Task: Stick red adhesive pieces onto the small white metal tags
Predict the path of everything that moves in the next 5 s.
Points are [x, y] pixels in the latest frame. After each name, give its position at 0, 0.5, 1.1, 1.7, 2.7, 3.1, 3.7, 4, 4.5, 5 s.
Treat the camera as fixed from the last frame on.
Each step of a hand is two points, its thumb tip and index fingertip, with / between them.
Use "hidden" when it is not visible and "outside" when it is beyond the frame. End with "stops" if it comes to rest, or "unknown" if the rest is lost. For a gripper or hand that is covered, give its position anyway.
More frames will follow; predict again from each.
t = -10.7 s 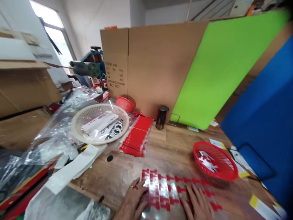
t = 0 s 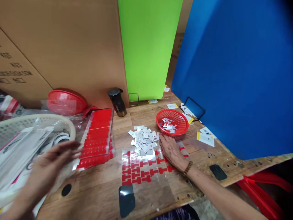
clear sheet of red adhesive pieces: [151, 165] [151, 165] [151, 165] [151, 165] [163, 164] [164, 162] stops
small white metal tag: hidden hidden [156, 173] [158, 194] [141, 179] [145, 176] [150, 171] [150, 171] [149, 172] [152, 179]
right hand: [163, 145]/[159, 136] [165, 140]/[159, 137] [158, 168]/[156, 157] [163, 190]/[158, 182] [177, 175]/[172, 163] [166, 182]/[161, 180] [164, 182]/[161, 184] [164, 186]/[159, 182] [164, 187]/[164, 192] [166, 184]/[169, 186]

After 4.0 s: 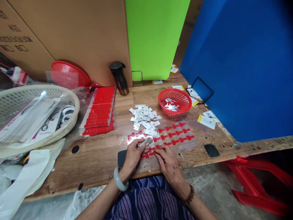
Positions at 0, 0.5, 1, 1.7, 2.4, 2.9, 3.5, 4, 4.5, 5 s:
small white metal tag: [146, 142] [146, 143] [148, 148] [146, 155] [146, 156] [146, 156] [145, 155] [143, 153] stops
left hand: [148, 144]/[146, 140] [148, 144]/[146, 140] [149, 152]/[148, 145] [151, 161]/[149, 153] [152, 160]/[149, 152] [152, 160]/[149, 152] [153, 158]/[149, 152] [151, 155]/[147, 149] [149, 155]/[145, 150] [149, 155]/[145, 149]
right hand: [158, 155]/[154, 151] [157, 155]/[157, 159] [159, 152]/[161, 154] [155, 155]/[157, 157] [155, 154]/[156, 157] [154, 154]/[155, 157] [154, 156]/[154, 158] [154, 155]/[154, 157] [154, 151]/[153, 152] [153, 151]/[152, 152]

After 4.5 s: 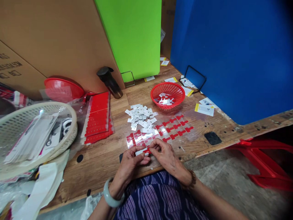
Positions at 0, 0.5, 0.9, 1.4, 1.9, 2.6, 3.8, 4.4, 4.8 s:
small white metal tag: hidden hidden hidden hidden hidden hidden [140, 150] [143, 155] [139, 151]
left hand: [147, 153]/[144, 148] [147, 154]/[144, 148] [147, 154]/[144, 148] [147, 156]/[145, 149] [148, 152]/[146, 151] [144, 146]/[143, 143] [140, 148]/[139, 150] [141, 151]/[141, 155] [137, 150]/[136, 151]
right hand: [152, 149]/[151, 150] [152, 149]/[150, 150] [151, 149]/[149, 150] [150, 146]/[147, 147] [145, 150]/[149, 153] [155, 119]/[156, 113] [148, 154]/[145, 146] [148, 158]/[144, 153] [146, 152]/[140, 145]

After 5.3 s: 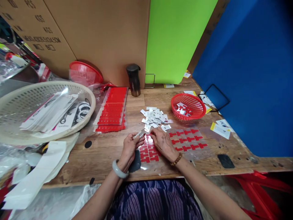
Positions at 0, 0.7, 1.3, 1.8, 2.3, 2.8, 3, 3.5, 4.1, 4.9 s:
small white metal tag: [140, 134] [140, 133] [141, 134] [152, 150] [153, 152] [154, 151] [154, 151] [151, 151] stops
red adhesive piece: hidden [150, 136] [153, 140] [157, 150] stops
left hand: [141, 135]/[138, 134] [142, 133]/[140, 132] [142, 136]/[141, 134] [150, 151]/[151, 146] [154, 152]/[154, 148] [153, 151]/[154, 148] [155, 150]/[155, 148] [158, 152]/[153, 147] stops
right hand: [153, 135]/[151, 136] [154, 135]/[151, 136] [156, 138]/[157, 139] [161, 149]/[163, 151] [162, 152]/[163, 153] [162, 151]/[162, 153] [162, 151]/[162, 153] [161, 152]/[161, 154] [162, 151]/[161, 152] [162, 150]/[160, 152]

